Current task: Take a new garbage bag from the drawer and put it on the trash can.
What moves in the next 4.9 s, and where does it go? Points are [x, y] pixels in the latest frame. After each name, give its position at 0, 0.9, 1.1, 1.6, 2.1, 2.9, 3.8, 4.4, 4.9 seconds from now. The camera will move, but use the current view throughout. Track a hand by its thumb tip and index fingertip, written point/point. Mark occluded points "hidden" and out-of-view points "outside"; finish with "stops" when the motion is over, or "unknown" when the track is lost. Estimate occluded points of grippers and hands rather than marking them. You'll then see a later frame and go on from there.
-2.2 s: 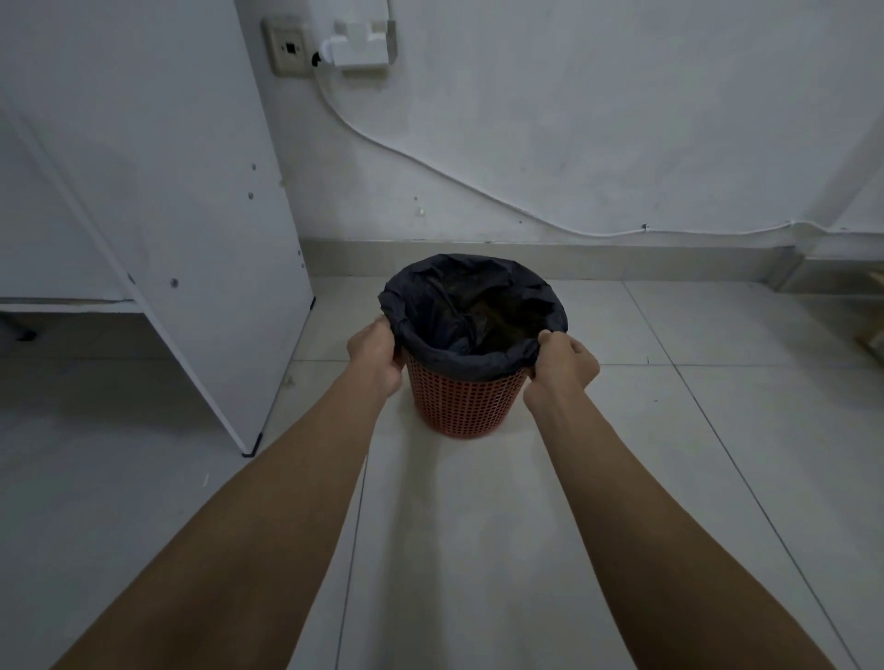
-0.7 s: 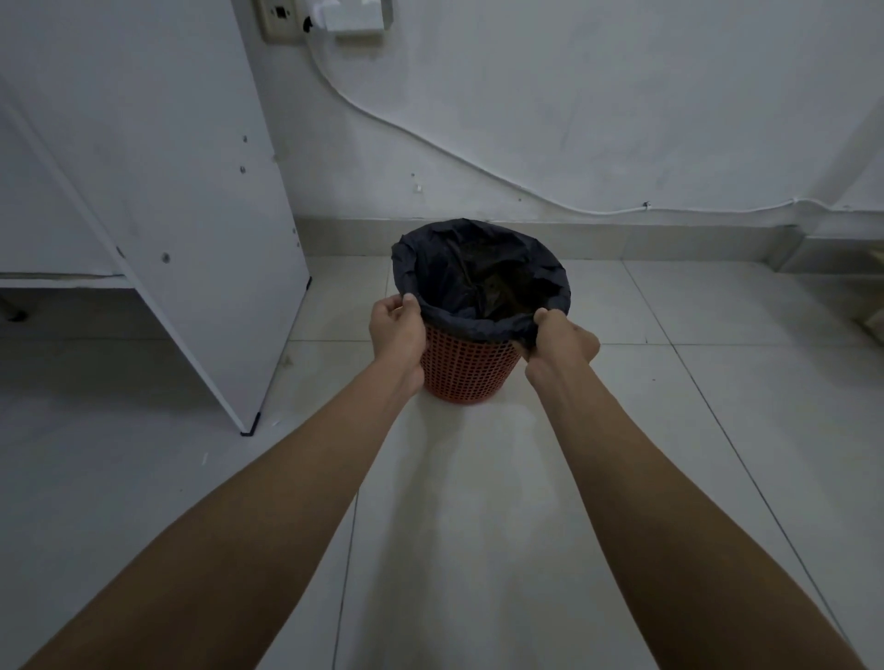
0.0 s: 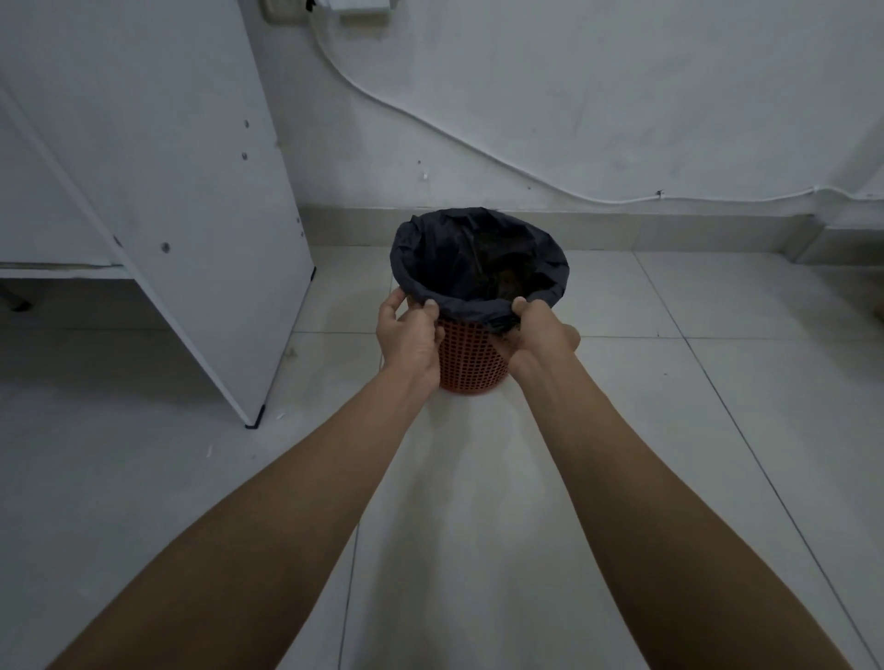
black garbage bag: [478, 267] [472, 263] [470, 264] [468, 266] [466, 265] [470, 264] [472, 263] [459, 263] [450, 264]
red mesh trash can: [472, 330] [465, 327] [461, 327] [460, 330] [462, 328] [467, 329] [468, 329] [455, 331] [447, 332]
left hand: [437, 310]/[411, 287] [444, 311]/[419, 290] [436, 317]/[423, 304] [438, 323]/[427, 304] [444, 327]/[443, 322] [444, 317]/[439, 322] [440, 333]/[445, 340] [435, 348]/[441, 334] [438, 338]/[445, 325]
right hand: [504, 312]/[521, 314] [483, 311]/[493, 312] [475, 311]/[485, 315] [456, 312]/[469, 321] [455, 313]/[465, 318] [473, 317]/[499, 279] [477, 332]/[472, 316] [459, 333]/[437, 310] [461, 330]/[459, 319]

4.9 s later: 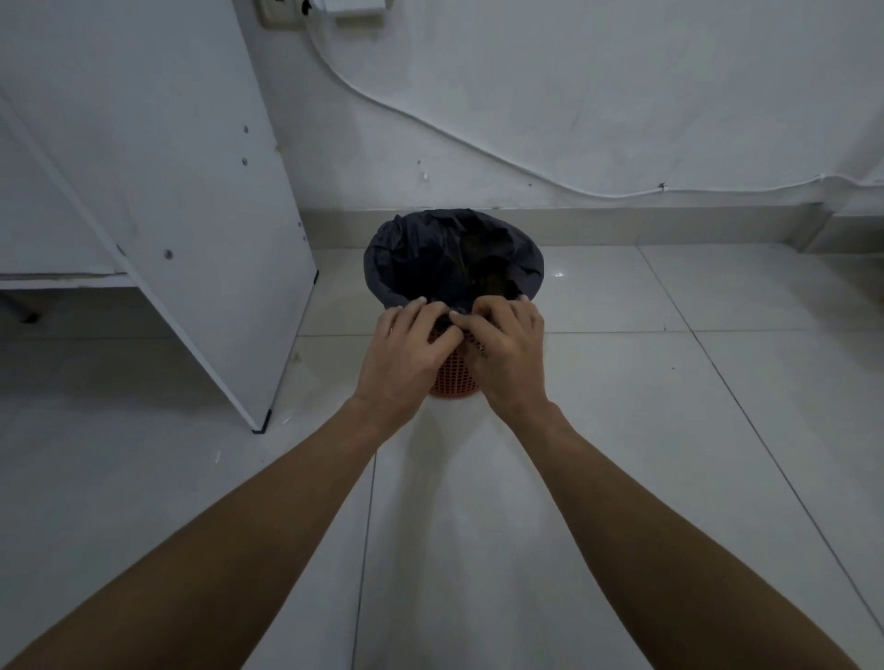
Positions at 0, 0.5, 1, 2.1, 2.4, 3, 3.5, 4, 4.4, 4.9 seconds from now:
black garbage bag: [453, 263] [436, 264] [439, 264] [448, 262] [459, 269] [463, 266] [473, 269] [474, 265] [468, 270] [461, 268]
red mesh trash can: [452, 332] [439, 332] [440, 331] [449, 331] [460, 336] [469, 332] [475, 334] [476, 331] [466, 336] [462, 334]
left hand: [443, 338]/[449, 324] [454, 322]/[470, 300] [464, 323]/[464, 321] [474, 329]/[471, 322] [406, 292]/[412, 306] [440, 315]/[431, 307] [431, 289]/[443, 299] [457, 318]/[453, 300] [406, 289]/[409, 296] [431, 313]/[423, 302]
right hand: [466, 329]/[463, 318] [477, 336]/[477, 332] [469, 329]/[475, 326] [484, 303]/[477, 310] [493, 314]/[502, 311] [507, 300]/[520, 300] [500, 314]/[509, 313] [492, 306]/[541, 296] [510, 308]/[524, 306] [510, 303]/[520, 303]

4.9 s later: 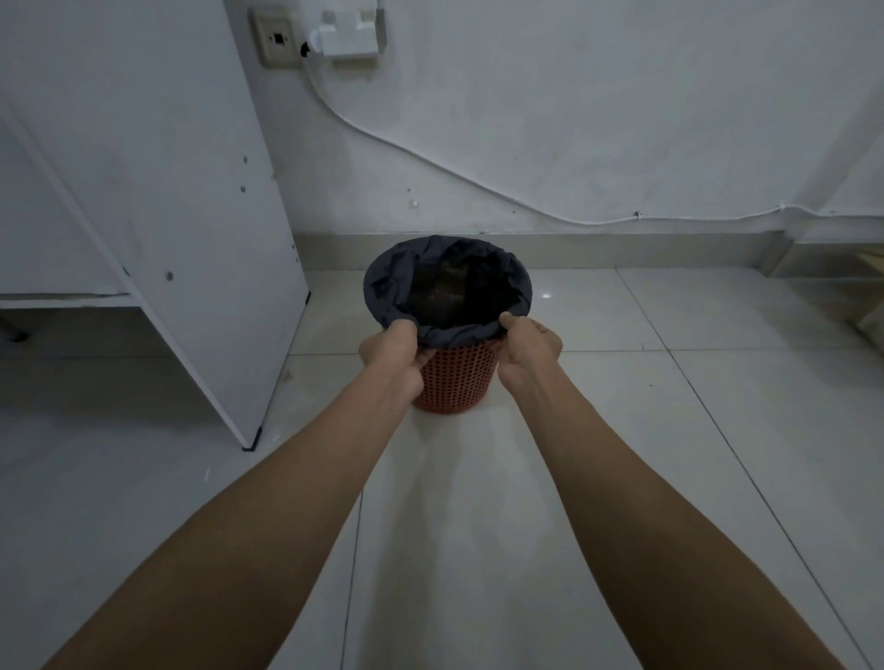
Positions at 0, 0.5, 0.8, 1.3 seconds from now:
left hand: [419, 332]/[412, 322] [413, 318]/[421, 331] [381, 323]/[371, 312] [382, 328]/[346, 307]
right hand: [493, 323]/[504, 323] [482, 322]/[508, 317] [487, 321]/[505, 313] [502, 306]/[526, 301]

